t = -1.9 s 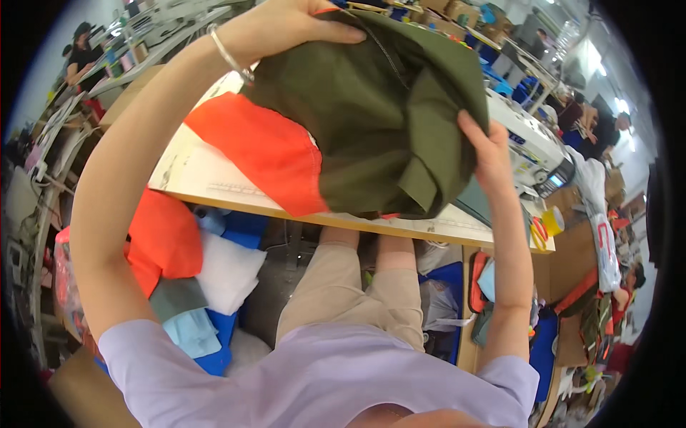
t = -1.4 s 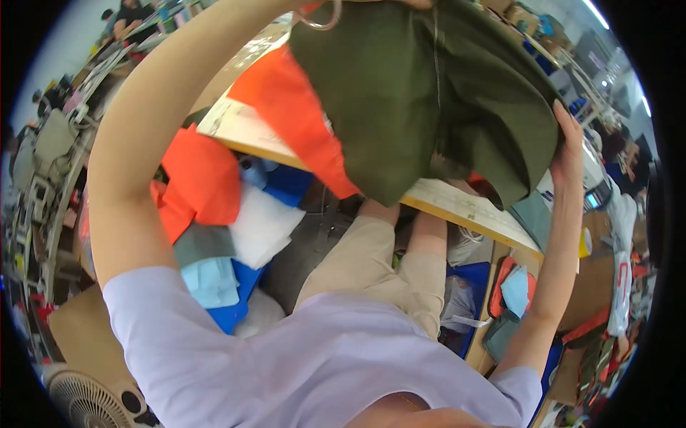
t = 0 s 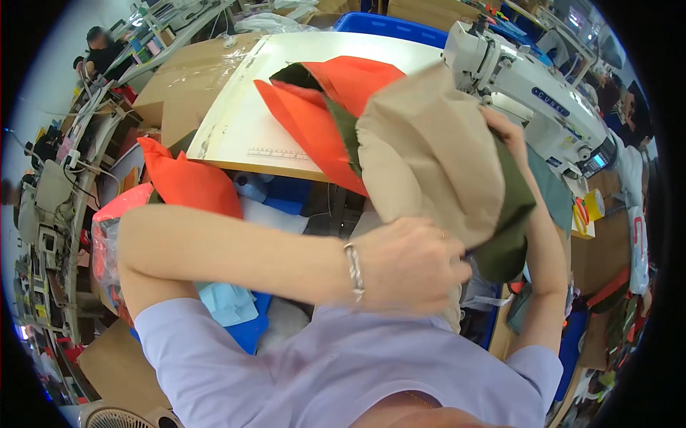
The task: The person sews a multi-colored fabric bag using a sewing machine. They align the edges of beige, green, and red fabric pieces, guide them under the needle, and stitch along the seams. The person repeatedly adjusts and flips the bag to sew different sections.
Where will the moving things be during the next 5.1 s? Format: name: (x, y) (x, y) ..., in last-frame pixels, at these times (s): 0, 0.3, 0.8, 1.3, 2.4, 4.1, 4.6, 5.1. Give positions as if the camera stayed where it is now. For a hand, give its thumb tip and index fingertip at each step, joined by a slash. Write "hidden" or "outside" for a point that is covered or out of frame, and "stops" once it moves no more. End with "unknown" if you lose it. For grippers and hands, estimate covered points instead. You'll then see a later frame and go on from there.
green, orange and beige fabric bag: (413, 155) (438, 214) (459, 227) (408, 198) (365, 182) (353, 197) (369, 166) (296, 170)
left hand: (436, 281)/(449, 261) (428, 114)/(448, 94) (361, 127)/(366, 121) (321, 67)/(332, 36) (396, 149)/(397, 161) (286, 122)/(284, 112) (327, 24)/(306, 26) unknown
right hand: (479, 111)/(459, 104) (551, 173)/(534, 165) (600, 247)/(596, 238) (551, 192)/(552, 198) (387, 124)/(370, 121) (535, 26)/(504, 11) (560, 83)/(536, 71) (433, 80)/(430, 83)

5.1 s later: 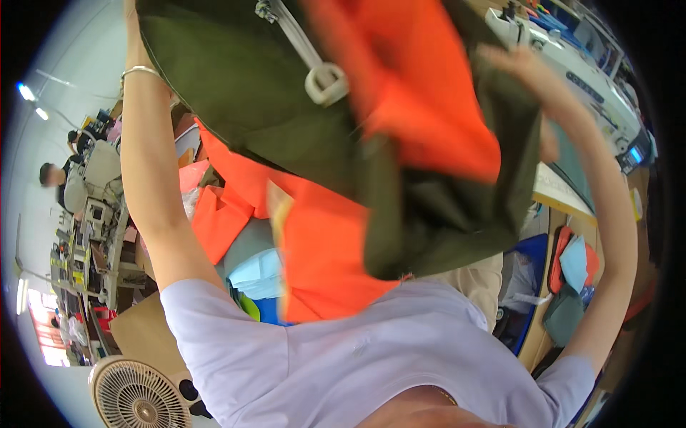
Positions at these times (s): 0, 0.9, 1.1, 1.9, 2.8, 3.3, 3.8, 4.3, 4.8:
green, orange and beige fabric bag: (354, 139) (378, 140) (388, 137) (361, 148) (370, 131) (391, 144) (256, 186) (384, 114) (404, 139)
right hand: (475, 63)/(474, 68) (422, 83)/(469, 75) (461, 62)/(472, 75) (421, 88)/(418, 71) outside (445, 77)/(390, 98) (341, 223)/(332, 221) (404, 214)/(382, 213) (428, 223)/(421, 220)

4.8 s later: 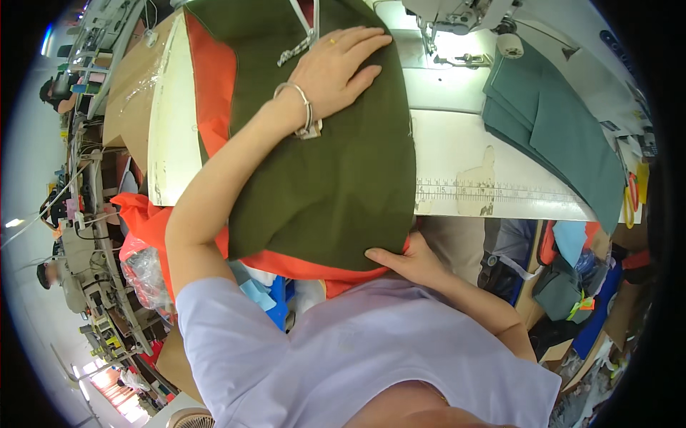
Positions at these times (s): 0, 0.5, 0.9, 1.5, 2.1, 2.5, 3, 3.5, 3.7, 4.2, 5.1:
green, orange and beige fabric bag: (311, 155) (320, 152) (333, 151) (328, 174) (320, 199) (325, 185) (321, 159) (326, 148) (327, 151) (329, 134) (330, 144)
left hand: (372, 70)/(387, 38) (391, 93)/(410, 64) (406, 48)/(392, 34) (395, 33)/(393, 25) (326, 310)/(343, 307) (300, 320)/(332, 306) (344, 26)/(337, 17) (398, 50)/(390, 41) (396, 71)/(390, 63) (400, 67)/(404, 65) (408, 93)/(412, 76)
right hand: (368, 257)/(364, 243) (362, 269)/(363, 251) (365, 267)/(355, 242) (355, 293)/(344, 267) (360, 319)/(349, 299) (353, 273)/(350, 262) (354, 272)/(356, 274) (361, 281)/(352, 271) (362, 288)/(356, 274) (471, 178)/(469, 150) (436, 98)/(428, 85)

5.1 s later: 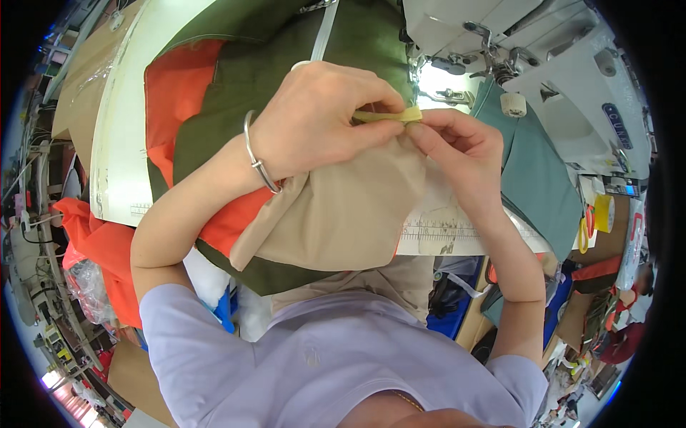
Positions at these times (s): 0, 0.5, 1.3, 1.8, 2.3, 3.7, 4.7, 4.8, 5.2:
green, orange and beige fabric bag: (289, 171) (295, 170) (298, 148) (307, 155) (292, 165) (288, 145) (283, 155) (283, 159) (286, 154)
left hand: (384, 124)/(391, 106) (400, 116)/(405, 119) (390, 99)/(390, 94) (380, 108)/(402, 102) (358, 127)/(402, 109) (362, 96)/(402, 86) (361, 91)/(403, 94) (361, 98)/(404, 100) (366, 97)/(405, 97)
right hand: (413, 132)/(405, 117) (421, 126)/(419, 113) (396, 199)/(393, 177) (395, 238)/(387, 218) (383, 250)/(382, 226) (396, 206)/(404, 193) (487, 71)/(488, 60) (488, 74)/(489, 61) (488, 141)/(492, 132)

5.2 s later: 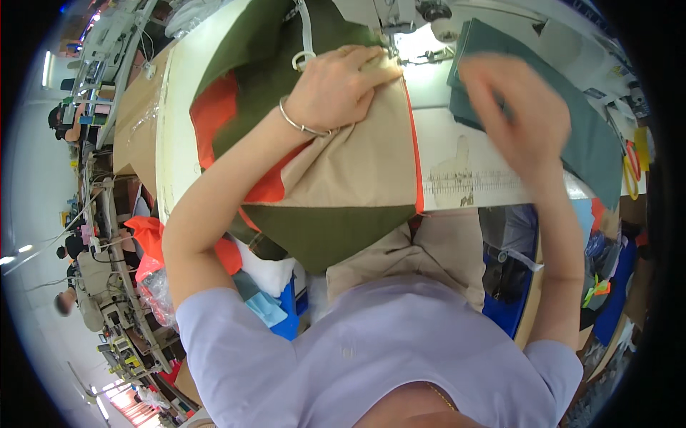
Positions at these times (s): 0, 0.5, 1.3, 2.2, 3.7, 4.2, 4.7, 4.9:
green, orange and beige fabric bag: (311, 144) (314, 158) (322, 164) (319, 139) (318, 145) (312, 128) stops
left hand: (366, 82)/(398, 72) (373, 167)/(414, 150) (382, 159)/(396, 154) (382, 158)/(396, 146) (385, 106)/(408, 98) (376, 122)/(390, 97) (365, 126)/(389, 111) (366, 126)/(391, 109)
right hand: (464, 81)/(466, 71) (357, 265)/(351, 241) (355, 297)/(346, 297) (419, 200)/(410, 178) (436, 152)/(421, 134) (421, 123)/(412, 103) (423, 186)/(406, 167) (418, 189)/(402, 168)

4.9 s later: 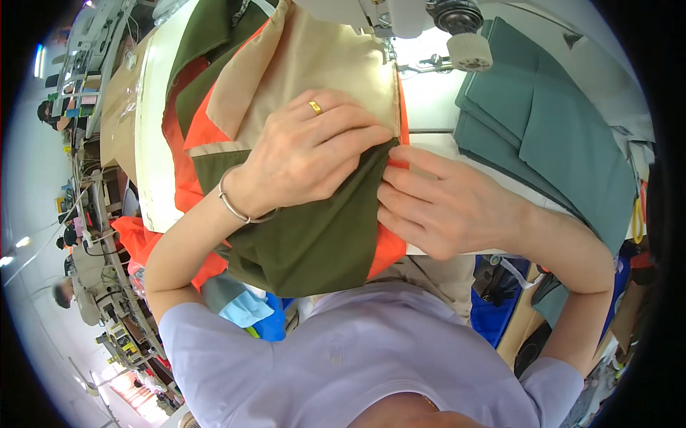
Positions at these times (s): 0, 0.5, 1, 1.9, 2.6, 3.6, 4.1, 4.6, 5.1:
green, orange and beige fabric bag: (284, 150) (286, 150) (283, 148) (287, 148) (288, 144) (292, 146) (285, 196) (304, 190) (280, 288)
left hand: (349, 145)/(380, 128) (357, 147)/(389, 128) (357, 144)/(383, 128) (365, 146)/(385, 130) (361, 82)/(386, 71) (354, 58)/(378, 49) (247, 249)/(237, 220) (269, 244)/(286, 232) (233, 303)/(238, 239)
right hand: (405, 220)/(389, 197) (387, 263)/(377, 226) (383, 259)/(385, 225) (394, 248)/(396, 220) (407, 206)/(390, 186) (421, 202)/(387, 189) (401, 296)/(364, 279) (418, 236)/(417, 224) (376, 347)/(366, 292)

